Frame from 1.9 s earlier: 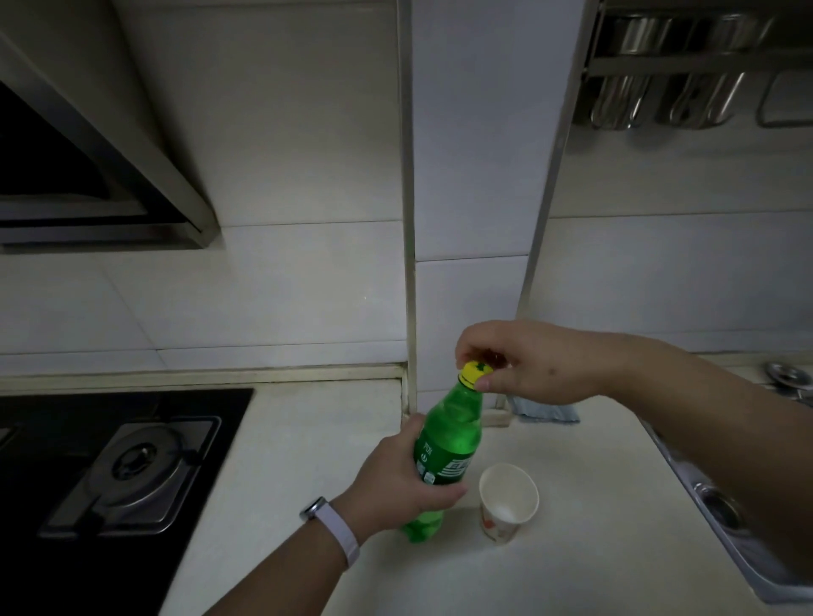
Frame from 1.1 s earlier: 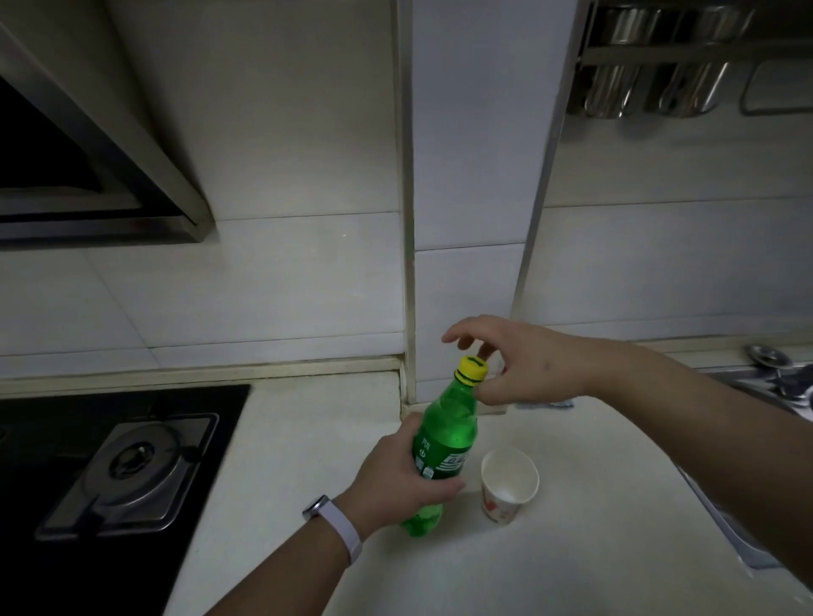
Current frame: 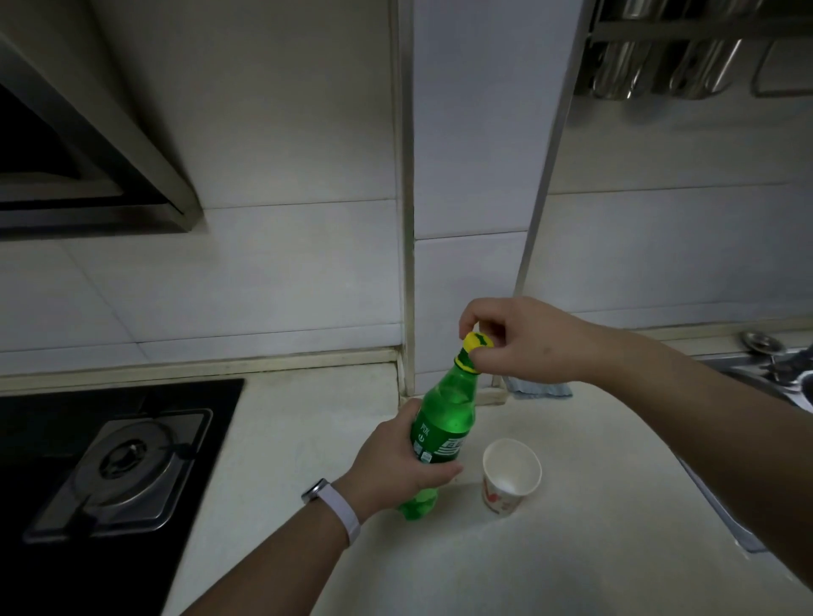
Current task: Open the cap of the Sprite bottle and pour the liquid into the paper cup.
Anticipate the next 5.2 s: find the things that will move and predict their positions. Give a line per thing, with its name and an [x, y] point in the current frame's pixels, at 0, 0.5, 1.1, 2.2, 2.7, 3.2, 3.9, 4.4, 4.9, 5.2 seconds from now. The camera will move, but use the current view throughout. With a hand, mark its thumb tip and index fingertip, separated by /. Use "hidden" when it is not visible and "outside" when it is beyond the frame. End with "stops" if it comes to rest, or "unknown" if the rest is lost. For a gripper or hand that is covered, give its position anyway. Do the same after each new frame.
green Sprite bottle: [440, 432] [438, 440] [445, 469] [436, 507] [439, 511] [442, 505] [435, 503] [432, 505] [437, 499] [444, 484]
yellow bottle cap: [478, 342] [515, 355] [549, 407] [559, 436] [566, 443] [566, 445] [561, 449] [560, 452] [567, 455] [570, 437]
left hand: [464, 468]/[444, 415] [456, 476]/[441, 425] [458, 504]/[446, 456] [449, 540]/[441, 495] [451, 541]/[441, 499] [454, 534]/[444, 495] [447, 531]/[438, 494] [447, 534]/[437, 496] [450, 528]/[441, 492] [459, 515]/[449, 473]
right hand: [470, 356]/[465, 345] [510, 364]/[512, 356] [543, 410]/[544, 404] [553, 438]/[556, 433] [560, 445]/[562, 441] [560, 448]/[563, 444] [555, 452]/[556, 447] [555, 455]/[556, 450] [560, 458]/[561, 452] [564, 438]/[566, 430]

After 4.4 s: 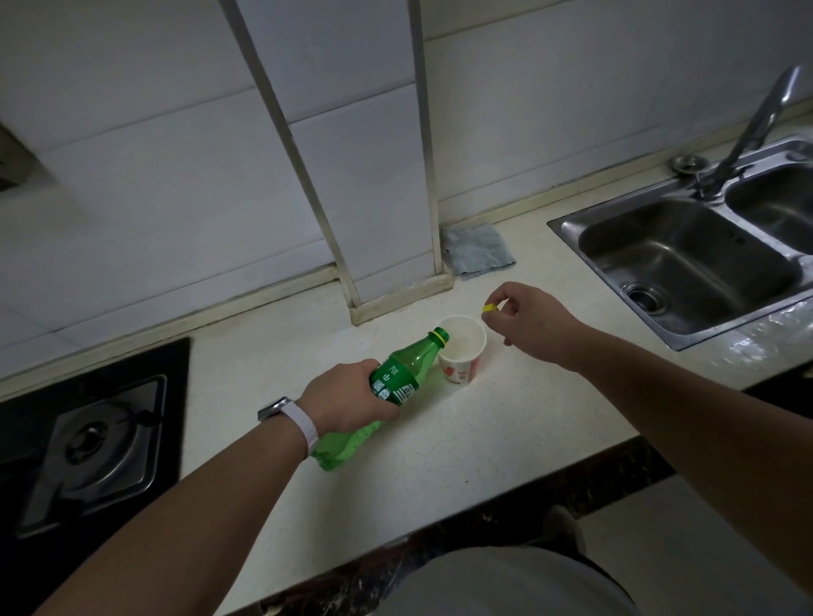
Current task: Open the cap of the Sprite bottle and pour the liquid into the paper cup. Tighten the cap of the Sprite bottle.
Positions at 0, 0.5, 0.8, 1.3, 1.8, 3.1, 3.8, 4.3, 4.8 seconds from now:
green Sprite bottle: [385, 391] [387, 385] [389, 370] [403, 345] [403, 336] [393, 351] stops
yellow bottle cap: [489, 309] [496, 309] [493, 291] [477, 268] [437, 250] [412, 268] [421, 274] [431, 281] [434, 281]
left hand: [402, 411]/[390, 383] [404, 405]/[392, 378] [407, 391]/[393, 359] [424, 372]/[404, 319] [426, 366]/[405, 316] [417, 377]/[397, 326] [418, 386]/[402, 332] stops
right hand: [484, 312]/[486, 308] [489, 314]/[491, 309] [487, 293]/[489, 286] [472, 275]/[466, 262] [442, 259]/[425, 237] [423, 274]/[429, 263] [417, 285]/[418, 276] [433, 287]/[411, 273] [440, 287]/[411, 269]

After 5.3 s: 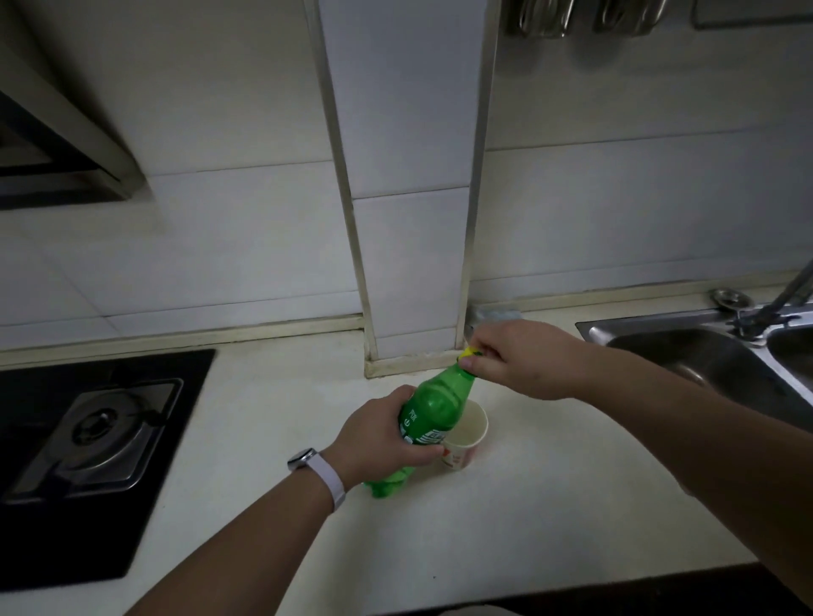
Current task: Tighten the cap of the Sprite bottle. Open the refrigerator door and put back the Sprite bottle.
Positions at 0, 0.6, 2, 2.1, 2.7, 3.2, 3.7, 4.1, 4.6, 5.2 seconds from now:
green Sprite bottle: [422, 423] [443, 392] outside outside hidden hidden hidden hidden hidden hidden
yellow bottle cap: [469, 354] [465, 317] outside hidden hidden hidden hidden hidden hidden hidden
left hand: [446, 450]/[430, 400] [472, 409]/[442, 373] outside outside unknown
right hand: [460, 359]/[482, 362] [506, 348]/[488, 322] outside outside unknown

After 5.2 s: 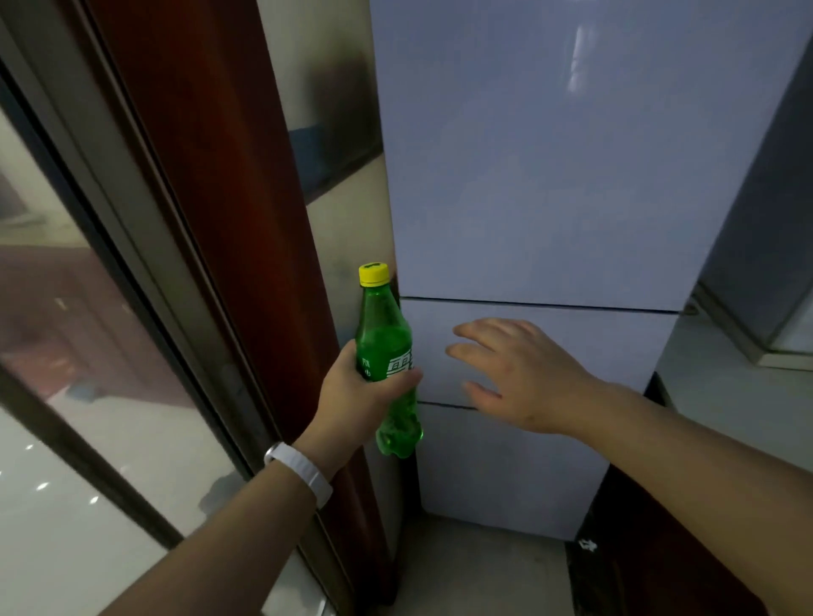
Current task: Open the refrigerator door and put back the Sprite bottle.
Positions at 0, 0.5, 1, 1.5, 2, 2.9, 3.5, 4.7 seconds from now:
green Sprite bottle: [386, 362] [396, 285] [379, 275] [373, 265] [364, 257] [342, 281] [317, 374] [544, 548]
yellow bottle cap: [373, 273] [381, 222] [354, 214] [349, 207] [340, 191] [307, 203] [302, 282] [568, 363]
upper refrigerator door: [565, 150] [565, 150] [565, 150] [487, 130] [478, 138] [493, 149] [559, 179] outside
left hand: [416, 377]/[393, 351] [424, 295]/[397, 276] [403, 278]/[379, 264] [397, 266]/[376, 255] [389, 261]/[363, 246] [372, 288]/[348, 269] [346, 387]/[329, 360] [604, 598]/[571, 529]
right hand: [471, 385]/[458, 353] [454, 288]/[440, 273] [405, 248]/[393, 244] [402, 246]/[395, 233] [398, 245]/[395, 238] [404, 285]/[392, 268] [415, 329]/[417, 323] outside

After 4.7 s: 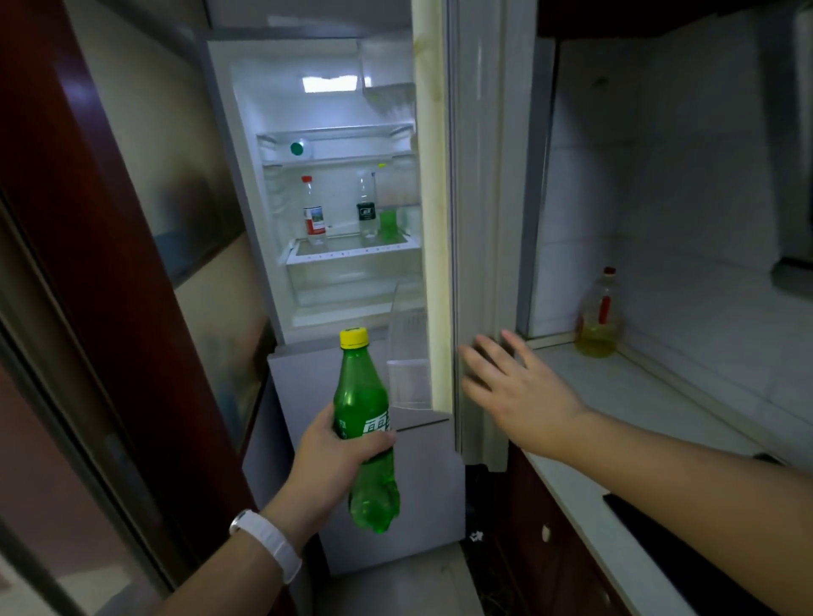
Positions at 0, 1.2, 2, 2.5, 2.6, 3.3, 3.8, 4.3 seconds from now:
green Sprite bottle: [363, 431] [425, 403] [322, 313] [323, 280] [326, 269] [333, 213] [334, 207] [341, 204]
yellow bottle cap: [354, 337] [417, 317] [311, 256] [313, 228] [319, 219] [332, 173] [328, 172] [338, 171]
upper refrigerator door: [473, 222] [550, 203] [513, 208] stops
left hand: [392, 440]/[375, 418] [450, 411]/[434, 392] [343, 319]/[331, 307] [339, 282]/[329, 272] [343, 271]/[333, 262] [346, 218]/[337, 211] [348, 208]/[338, 204] [352, 206]/[341, 201]
right hand: [505, 401]/[478, 374] [533, 386]/[516, 346] [383, 307]/[380, 283] [363, 279]/[363, 261] [362, 272]/[362, 254] [354, 242]/[354, 227] [357, 234]/[358, 221] [355, 232]/[358, 219]

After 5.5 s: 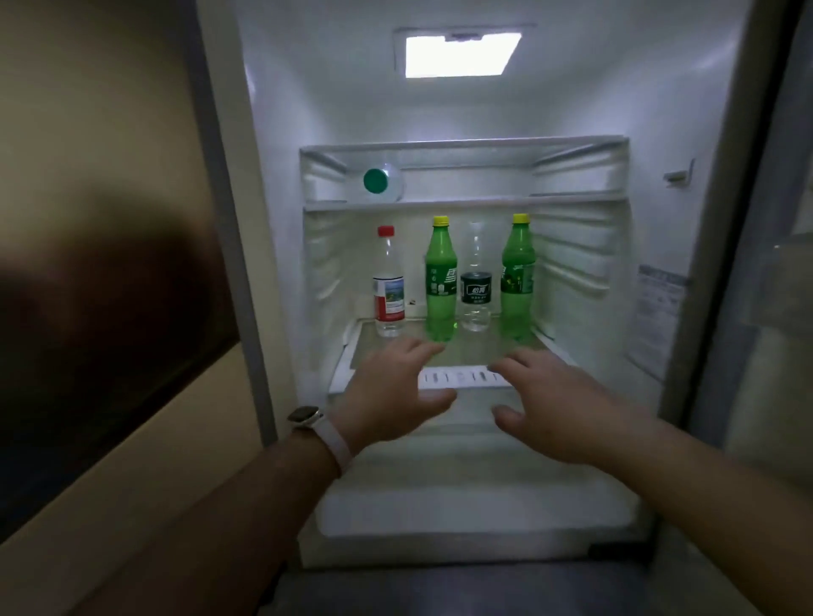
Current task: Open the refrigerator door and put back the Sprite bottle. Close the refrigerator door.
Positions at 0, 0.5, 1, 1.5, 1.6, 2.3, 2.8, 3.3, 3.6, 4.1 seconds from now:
upper refrigerator door: [769, 330] [769, 330] [769, 330] [769, 330] [769, 330] [769, 330] [773, 309] [622, 308] [593, 333] [554, 304]
left hand: [453, 393]/[440, 345] [448, 477]/[429, 397] outside/[393, 557] unknown
right hand: [485, 401]/[481, 356] [493, 454]/[485, 390] outside/[519, 567] unknown

